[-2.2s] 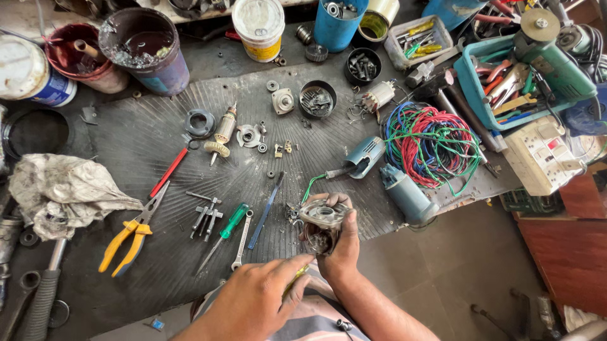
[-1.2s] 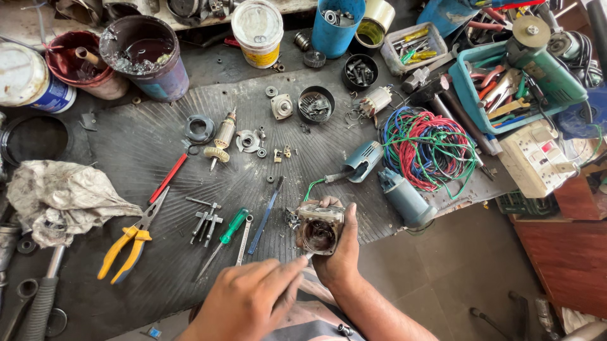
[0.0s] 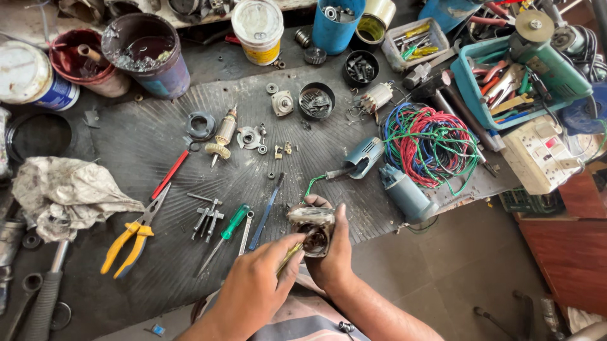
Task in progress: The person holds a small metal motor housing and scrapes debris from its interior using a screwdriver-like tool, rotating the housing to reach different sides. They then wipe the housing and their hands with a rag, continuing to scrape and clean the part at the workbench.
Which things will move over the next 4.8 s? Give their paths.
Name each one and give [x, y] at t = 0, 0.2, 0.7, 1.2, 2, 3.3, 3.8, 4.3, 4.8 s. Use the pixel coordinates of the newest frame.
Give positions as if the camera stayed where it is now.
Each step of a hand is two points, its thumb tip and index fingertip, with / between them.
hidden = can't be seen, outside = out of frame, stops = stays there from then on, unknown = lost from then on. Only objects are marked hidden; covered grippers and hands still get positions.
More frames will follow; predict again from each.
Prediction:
small metal motor housing: [312, 232] [321, 232] [321, 228] [317, 227] [319, 232] [325, 231] [326, 231] [317, 235] [329, 228]
yellow-handled screwdriver: [292, 252] [290, 252] [292, 250] [293, 243] [269, 254] [294, 270] [289, 271] [303, 261] [293, 267]
left hand: [300, 258]/[300, 236] [296, 254]/[304, 240] [291, 260]/[289, 247] [288, 259]/[291, 246] [279, 260]/[275, 252] [301, 279]/[296, 266] [293, 280]/[290, 267] [308, 270]/[298, 265] [302, 276]/[299, 255]
right hand: [347, 207]/[311, 199] [354, 206]/[315, 199] [359, 205]/[321, 191] [353, 202]/[313, 194] [347, 200]/[301, 197] [362, 206]/[314, 190] [362, 206]/[314, 190] [355, 215]/[312, 195] [364, 202]/[316, 187]

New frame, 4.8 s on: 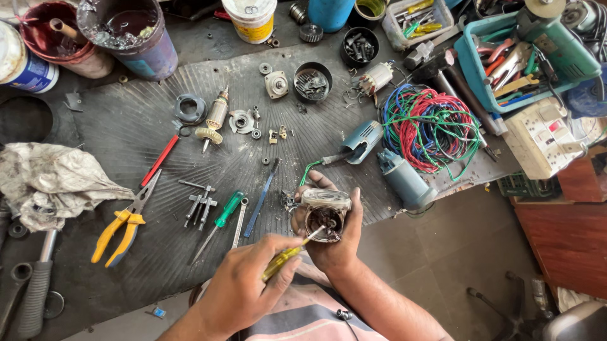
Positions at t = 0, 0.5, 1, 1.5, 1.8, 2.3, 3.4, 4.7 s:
small metal motor housing: [324, 215] [318, 214] [332, 213] [326, 214] [321, 210] [287, 218] [242, 276] [294, 238]
yellow-handled screwdriver: [287, 255] [311, 244] [300, 249] [310, 249] [279, 239] [235, 267] outside [266, 247]
left hand: [297, 264]/[294, 243] [316, 253]/[315, 228] [309, 257]/[306, 228] [309, 264]/[317, 237] [276, 254]/[285, 226] [248, 269]/[244, 251] outside [249, 289]/[253, 279]
right hand: [361, 188]/[311, 173] [359, 200]/[318, 175] [374, 196]/[328, 173] [361, 196]/[321, 176] [352, 194]/[320, 175] [301, 247]/[300, 183] [232, 314]/[273, 237] [290, 272]/[311, 205]

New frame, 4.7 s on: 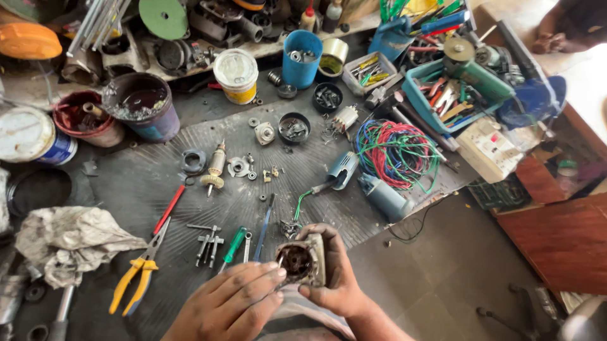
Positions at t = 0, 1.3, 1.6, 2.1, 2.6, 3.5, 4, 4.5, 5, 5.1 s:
small metal motor housing: [301, 260] [298, 246] [298, 248] [300, 250] [299, 252] [302, 251] [298, 253] [303, 244] [307, 247] [311, 245]
yellow-handled screwdriver: [278, 266] [286, 245] [283, 261] [274, 291] [279, 308] [275, 300] [283, 291] [286, 295] [292, 286] [303, 271]
left hand: [268, 309]/[271, 296] [266, 287]/[272, 272] [264, 313]/[272, 289] [289, 301]/[274, 283] [296, 305]/[285, 287] [286, 302]/[278, 288] [293, 284]/[294, 271] [298, 289]/[296, 279] [297, 281]/[301, 271] [307, 293]/[309, 281]
right hand: [302, 292]/[311, 228] [309, 268]/[294, 217] [308, 269]/[302, 216] [304, 272]/[309, 221] [306, 273]/[309, 221] [308, 274]/[312, 222] [303, 273]/[304, 224] [307, 267]/[305, 214] [313, 270]/[308, 217] [319, 265]/[311, 216]

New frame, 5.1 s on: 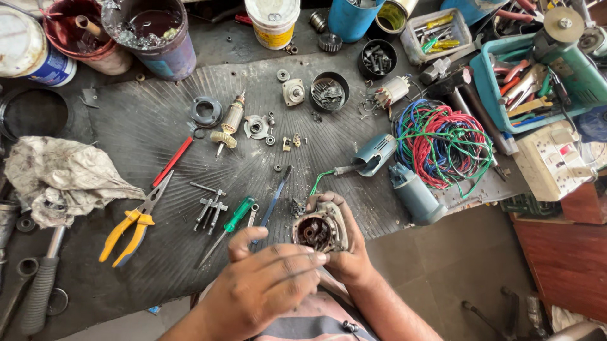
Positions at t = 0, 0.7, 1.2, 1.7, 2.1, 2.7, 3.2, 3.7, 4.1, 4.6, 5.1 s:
small metal motor housing: [319, 231] [320, 237] [316, 238] [306, 239] [303, 240] [309, 236] [315, 241] [312, 251] [316, 244] [310, 239] [308, 235]
yellow-handled screwdriver: [305, 266] [278, 292] [261, 300] [295, 254] [304, 273] [301, 250] [268, 280] [279, 280] [277, 295] [297, 278] [307, 255]
left hand: [304, 291]/[309, 281] [292, 298]/[282, 293] [270, 303]/[264, 298] [294, 284]/[293, 275] [295, 307]/[297, 301] [296, 280]/[302, 266] [290, 279]/[285, 267] [296, 281]/[292, 272] [291, 294]/[291, 284] [296, 306]/[297, 297] [307, 288]/[308, 280]
right hand: [323, 257]/[324, 197] [323, 266]/[322, 201] [318, 265]/[327, 203] [308, 268]/[317, 207] [307, 268]/[317, 207] [312, 261]/[317, 202] [320, 270]/[321, 206] [314, 275]/[317, 216] [321, 272]/[321, 207] [315, 268]/[318, 204] [313, 260]/[317, 202]

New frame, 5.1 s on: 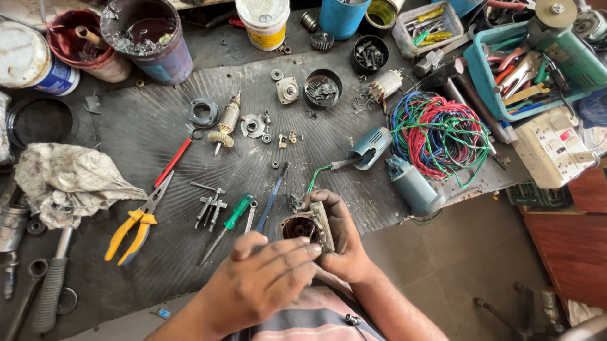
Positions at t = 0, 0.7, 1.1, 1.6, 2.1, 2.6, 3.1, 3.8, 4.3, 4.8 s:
small metal motor housing: [306, 229] [307, 228] [305, 218] [302, 226] [310, 227] [308, 239] [307, 252] [319, 248] [319, 244] [331, 246]
yellow-handled screwdriver: [304, 246] [304, 246] [299, 230] [279, 266] [287, 263] [273, 274] [277, 285] [291, 298] [280, 284] [292, 274]
left hand: [305, 279]/[305, 270] [311, 287]/[305, 265] [294, 258]/[300, 248] [279, 261]/[288, 256] [287, 262]/[294, 255] [287, 275]/[283, 266] [288, 279]/[290, 274] [294, 298]/[300, 292] [280, 294]/[284, 285] [289, 290]/[292, 264]
right hand: [312, 253]/[315, 196] [311, 251]/[316, 196] [304, 242]/[317, 188] [305, 253]/[313, 195] [315, 254]/[315, 196] [315, 266]/[314, 206] [306, 275]/[306, 219] [321, 274]/[321, 215] [294, 263]/[341, 230] [300, 243]/[361, 244]

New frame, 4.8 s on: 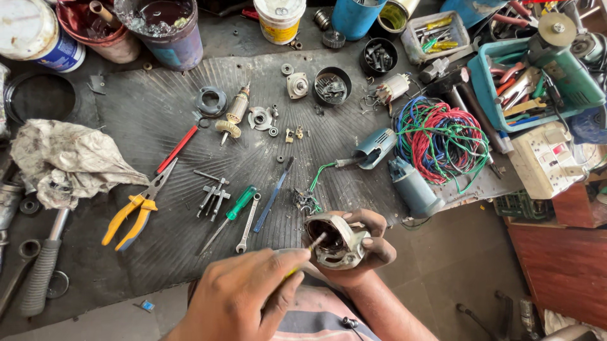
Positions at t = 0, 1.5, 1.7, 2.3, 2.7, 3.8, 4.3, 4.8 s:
small metal motor housing: [334, 241] [316, 231] [321, 227] [311, 228] [306, 229] [290, 247] [200, 262] [87, 279]
yellow-handled screwdriver: [297, 265] [287, 238] [288, 231] [281, 235] [278, 228] [254, 251] [132, 282] outside
left hand: [293, 281]/[298, 255] [280, 260]/[289, 236] [278, 258]/[289, 231] [271, 256]/[281, 235] [266, 251]/[277, 233] [266, 255]/[262, 234] [145, 292]/[132, 268] outside
right hand: [302, 237]/[365, 240] [305, 238]/[343, 223] [308, 241]/[348, 211] [300, 245]/[332, 207] [307, 257]/[311, 200] [307, 266]/[282, 214] [209, 291]/[201, 224] [76, 319]/[105, 237]

